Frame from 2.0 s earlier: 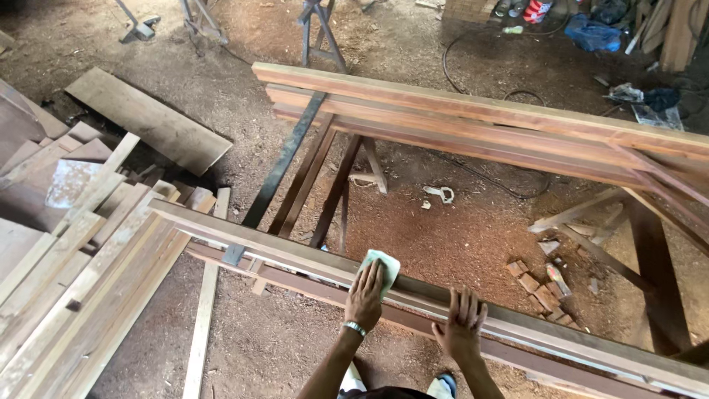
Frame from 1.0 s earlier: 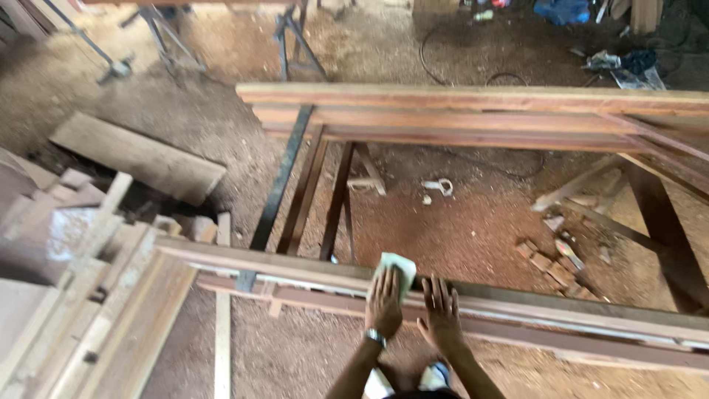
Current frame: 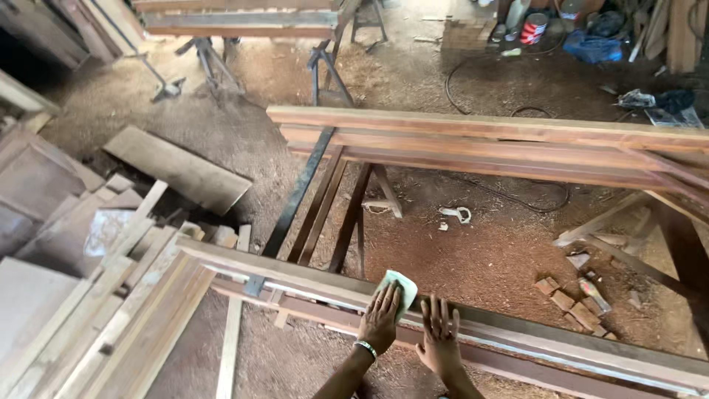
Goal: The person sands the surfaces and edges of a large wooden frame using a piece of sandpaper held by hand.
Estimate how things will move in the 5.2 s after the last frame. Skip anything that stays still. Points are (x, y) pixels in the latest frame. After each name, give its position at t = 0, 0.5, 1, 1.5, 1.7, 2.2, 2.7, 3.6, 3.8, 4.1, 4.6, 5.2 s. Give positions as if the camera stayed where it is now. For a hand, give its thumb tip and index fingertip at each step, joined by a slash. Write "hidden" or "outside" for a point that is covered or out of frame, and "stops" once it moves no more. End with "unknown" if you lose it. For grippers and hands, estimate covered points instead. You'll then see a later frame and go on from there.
pale green sandpaper: (397, 292) (393, 289) (389, 287) (386, 281) (385, 289) (376, 281) (369, 279) (363, 283) (361, 288) (361, 293) (355, 279) (354, 290)
left hand: (392, 306)/(395, 281) (388, 305)/(392, 281) (384, 308)/(386, 283) (379, 308)/(384, 280) (375, 306)/(384, 280) (367, 305)/(370, 278) (364, 297)/(365, 273) (357, 302)/(358, 275) (352, 311)/(357, 282) (358, 306)/(362, 283) (352, 301)/(361, 278) (347, 306)/(362, 282)
right hand: (410, 340)/(421, 297) (409, 338)/(428, 301) (414, 333)/(427, 301) (416, 343)/(426, 300) (416, 343)/(427, 301) (415, 345)/(430, 305) (415, 347)/(430, 308) (418, 343)/(432, 305) (420, 342)/(433, 308) (416, 345)/(432, 312) stops

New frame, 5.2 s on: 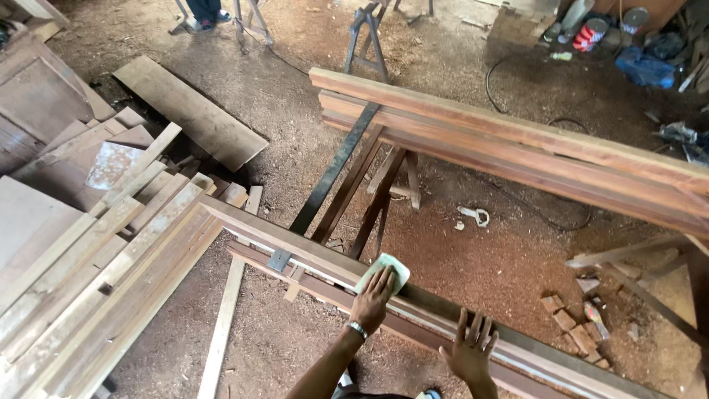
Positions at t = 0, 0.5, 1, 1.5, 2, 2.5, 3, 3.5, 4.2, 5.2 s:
pale green sandpaper: (384, 275) (376, 267) (387, 259) (380, 255) (375, 264) (376, 272) (380, 278) (370, 317) (339, 303) (350, 269)
left hand: (376, 291)/(393, 267) (372, 288)/(381, 263) (379, 283)/(388, 257) (377, 280)/(385, 254) (373, 289)/(381, 259) (377, 294)/(383, 266) (376, 296)/(388, 272) (368, 330)/(378, 305) (336, 328)/(342, 302) (345, 290)/(352, 266)
right hand: (438, 342)/(465, 306) (433, 335)/(458, 302) (410, 309)/(433, 281) (398, 315)/(419, 277) (397, 317)/(415, 279) (399, 325)/(413, 287) (386, 336)/(418, 296) (388, 375)/(414, 330) (360, 362)/(386, 318) (391, 324)/(419, 290)

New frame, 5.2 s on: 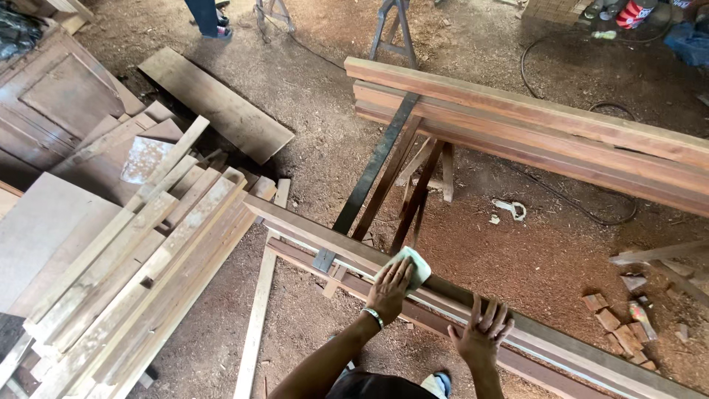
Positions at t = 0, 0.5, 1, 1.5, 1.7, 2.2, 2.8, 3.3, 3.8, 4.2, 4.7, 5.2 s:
pale green sandpaper: (407, 269) (407, 266) (406, 261) (403, 261) (402, 262) (398, 258) (405, 254) (404, 284) (409, 279) (401, 281) (401, 273) (386, 248)
left hand: (401, 291)/(410, 267) (396, 291)/(404, 264) (401, 278)/(408, 255) (394, 278)/(403, 255) (393, 278)/(401, 254) (390, 276)/(399, 252) (394, 281)/(401, 252) (321, 244)/(320, 226) (319, 245)/(311, 227) (314, 248)/(303, 232) (316, 240)/(302, 221) (280, 186)/(275, 170)
right hand: (447, 329)/(481, 298) (453, 327)/(481, 295) (455, 322)/(485, 290) (456, 321)/(486, 289) (454, 321)/(483, 287) (454, 320)/(484, 288) (388, 285)/(401, 254) (389, 300)/(408, 270) (393, 301)/(401, 269) (396, 301)/(390, 271) (394, 285)/(391, 260) (375, 255)/(380, 231)

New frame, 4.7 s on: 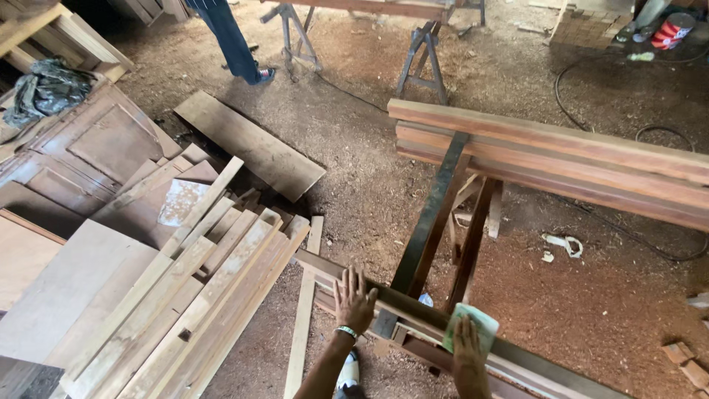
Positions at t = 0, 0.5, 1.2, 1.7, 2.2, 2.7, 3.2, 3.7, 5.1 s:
pale green sandpaper: (471, 329) (453, 300) (452, 295) (454, 283) (447, 297) (448, 285) (442, 285) (438, 291) (425, 267)
left hand: (374, 288)/(358, 267) (333, 228)/(328, 211) (328, 224)/(324, 212) (329, 225)/(324, 212) (328, 224)/(325, 211) (329, 222)/(326, 208) (334, 224)/(331, 211) (333, 226)/(332, 214) (337, 233)/(331, 218)
right hand: (463, 342)/(459, 314) (440, 307)/(446, 281) (437, 287)/(449, 261) (438, 284)/(449, 259) (434, 277)/(446, 254) (432, 277)/(442, 255) (429, 279)/(439, 259) (426, 274)/(437, 255) (412, 283)/(415, 256)

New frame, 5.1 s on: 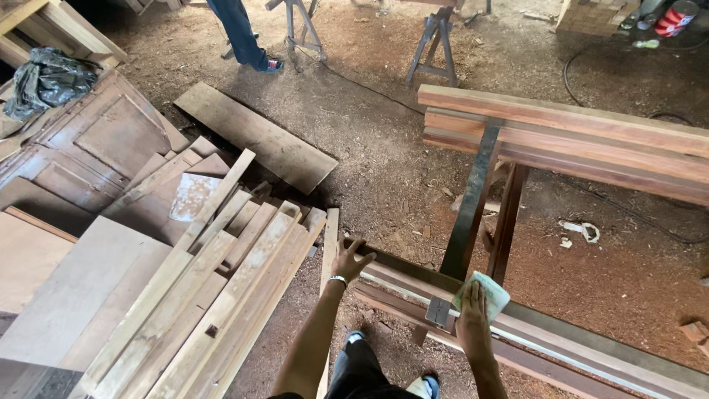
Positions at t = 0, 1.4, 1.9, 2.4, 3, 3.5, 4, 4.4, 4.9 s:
pale green sandpaper: (482, 296) (451, 284) (437, 279) (421, 258) (412, 261) (409, 258) (408, 256) (406, 253) (402, 249)
left hand: (377, 260)/(365, 244) (370, 255)/(363, 239) (375, 254)/(372, 233) (377, 255)/(374, 231) (380, 260)/(382, 243) stops
right hand: (468, 315)/(471, 285) (434, 288)/(444, 269) (421, 275)/(430, 255) (401, 262)/(409, 244) (391, 259)/(399, 245) (383, 258)/(392, 242) (390, 258)/(399, 239) (384, 254)/(391, 239) (382, 261)/(393, 240)

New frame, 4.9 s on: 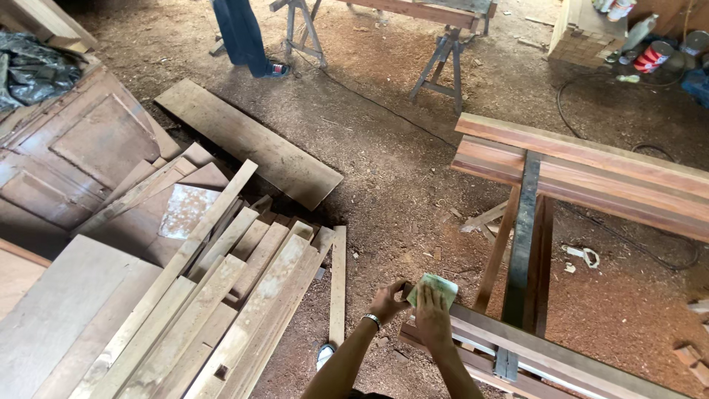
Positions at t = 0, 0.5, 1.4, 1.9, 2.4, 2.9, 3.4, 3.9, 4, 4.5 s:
right hand: (412, 307)/(422, 284) (421, 306)/(419, 283) (416, 304)/(416, 284) (418, 307)/(419, 284) (418, 300)/(414, 277) (421, 295)/(416, 273) (422, 298)/(424, 281) (429, 297)/(430, 282) (430, 299)/(429, 287) (439, 311)/(439, 290)

